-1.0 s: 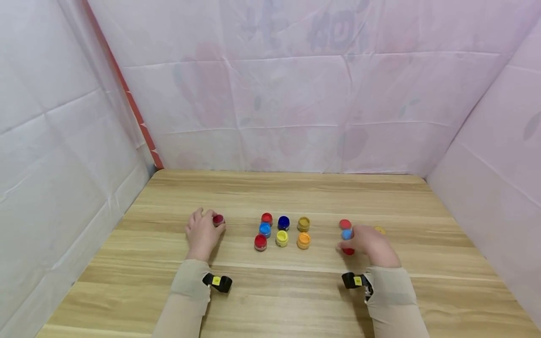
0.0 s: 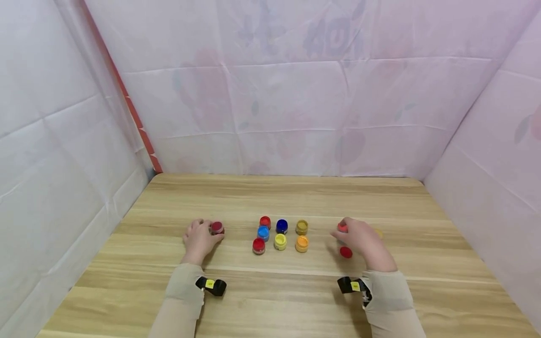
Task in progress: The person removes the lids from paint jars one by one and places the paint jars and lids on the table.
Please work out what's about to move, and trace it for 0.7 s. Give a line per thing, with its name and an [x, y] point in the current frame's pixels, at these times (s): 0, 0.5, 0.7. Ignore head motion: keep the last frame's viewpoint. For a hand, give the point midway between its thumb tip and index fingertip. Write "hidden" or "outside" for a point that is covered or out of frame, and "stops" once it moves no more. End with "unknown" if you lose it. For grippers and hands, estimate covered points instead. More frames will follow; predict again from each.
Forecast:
dark magenta paint jar: [217, 228] [224, 225] [237, 224]
left hand: [223, 232] [233, 231] [243, 229]
right hand: [345, 233] [337, 230] [330, 229]

